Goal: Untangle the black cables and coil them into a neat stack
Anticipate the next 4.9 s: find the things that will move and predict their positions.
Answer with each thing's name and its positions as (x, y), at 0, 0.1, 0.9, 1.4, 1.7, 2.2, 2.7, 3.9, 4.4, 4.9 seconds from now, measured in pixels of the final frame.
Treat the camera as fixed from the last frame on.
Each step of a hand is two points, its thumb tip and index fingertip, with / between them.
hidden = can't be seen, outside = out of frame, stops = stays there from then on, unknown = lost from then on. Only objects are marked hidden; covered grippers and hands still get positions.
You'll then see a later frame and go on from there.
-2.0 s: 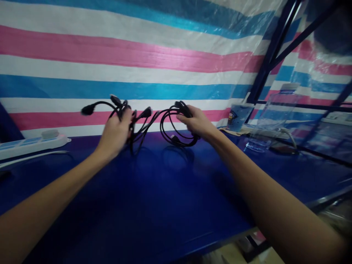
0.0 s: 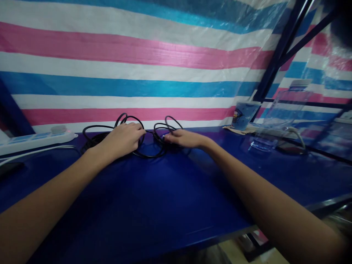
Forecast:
black HDMI cable: (168, 135) (168, 135) (180, 127) (154, 130) (154, 131) (151, 132) (157, 133) (161, 133) (156, 129) (157, 131)
black HDMI cable: (130, 131) (117, 120) stops
tangled bundle of black cables: (105, 142) (95, 138) stops
left hand: (142, 138)/(145, 139) (156, 144)/(157, 144) (165, 129)/(167, 136) (143, 113)/(146, 121) (161, 119)/(151, 126) (158, 123)/(152, 132) (167, 129)/(162, 137) (156, 117)/(159, 130) (159, 109)/(149, 112) (152, 119)/(154, 117)
right hand: (165, 136)/(168, 143) (162, 150)/(162, 147) (175, 119)/(174, 121) (167, 119)/(168, 126) (165, 114)/(167, 125) (152, 131)/(150, 135) (153, 145)/(155, 143) (170, 106)/(165, 123) (155, 136)/(147, 122) (152, 135)/(146, 136)

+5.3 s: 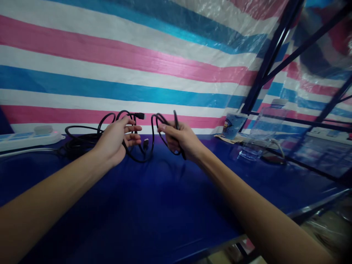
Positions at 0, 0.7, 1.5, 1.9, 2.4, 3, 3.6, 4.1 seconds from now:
black HDMI cable: (153, 137) (159, 138) (149, 138) (157, 137) (160, 138) (165, 145) (159, 151) (163, 145)
left hand: (132, 119)/(137, 122) (163, 124)/(150, 132) (137, 90)/(149, 119) (145, 113)/(148, 123) (150, 116)/(135, 133) (173, 129)/(156, 156) (159, 141)/(140, 156) (154, 149)/(139, 160)
right hand: (158, 124)/(160, 132) (132, 181)/(153, 175) (163, 125)/(160, 124) (174, 119)/(167, 115) (180, 113)/(166, 118) (170, 127)/(162, 112) (164, 138)/(165, 146) (171, 133)/(168, 141)

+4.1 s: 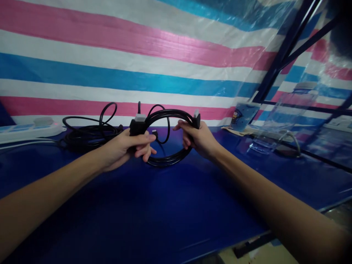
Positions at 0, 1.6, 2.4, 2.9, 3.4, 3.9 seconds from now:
black HDMI cable: (167, 136) (163, 142) (206, 128) (187, 136) stops
black HDMI cable: (140, 117) (140, 117) (140, 117) (140, 117) (165, 121) (128, 122)
left hand: (156, 141)/(140, 153) (161, 140)/(137, 152) (199, 122)/(201, 134) (176, 131)/(173, 128) (169, 114)/(164, 106) (129, 111)/(135, 106)
right hand: (175, 123)/(172, 133) (170, 134)/(177, 146) (202, 128)/(208, 132) (196, 133)/(201, 138) (198, 116)/(196, 122) (121, 99)/(118, 111)

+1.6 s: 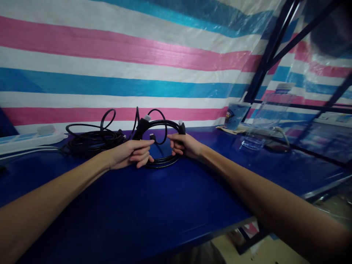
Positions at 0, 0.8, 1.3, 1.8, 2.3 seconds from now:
black HDMI cable: (159, 143) (199, 128) (183, 136) stops
black HDMI cable: (140, 123) (140, 123) (140, 123) (160, 125) (127, 127)
left hand: (157, 141)/(136, 153) (193, 123)/(194, 134) (173, 133)/(170, 129) (164, 117)/(160, 110) (127, 117)/(133, 111)
right hand: (166, 136)/(172, 146) (197, 128)/(202, 132) (192, 133)/(197, 138) (192, 118)/(191, 123) (120, 106)/(118, 117)

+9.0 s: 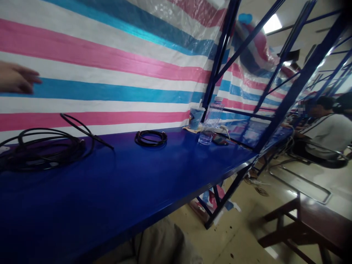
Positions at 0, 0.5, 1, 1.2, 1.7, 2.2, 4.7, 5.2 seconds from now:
black HDMI cable: hidden (198, 183) (102, 146) (94, 151) (101, 129) (110, 128) (125, 144) (123, 145)

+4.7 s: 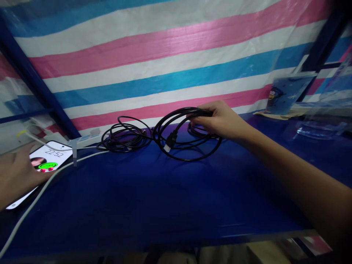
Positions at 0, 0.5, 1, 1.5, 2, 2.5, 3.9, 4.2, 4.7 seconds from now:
black HDMI cable: (187, 134) (184, 135) (177, 135) (177, 129) (181, 135) (185, 134) (184, 142) (180, 130) (169, 135)
right hand: (189, 119)/(185, 122) (189, 112)/(194, 122) (185, 117)/(186, 122) (188, 117)/(188, 111) (189, 112)/(196, 119) (192, 118)/(198, 120) (197, 122)/(203, 128) (200, 107)/(200, 117) (191, 123)/(197, 130)

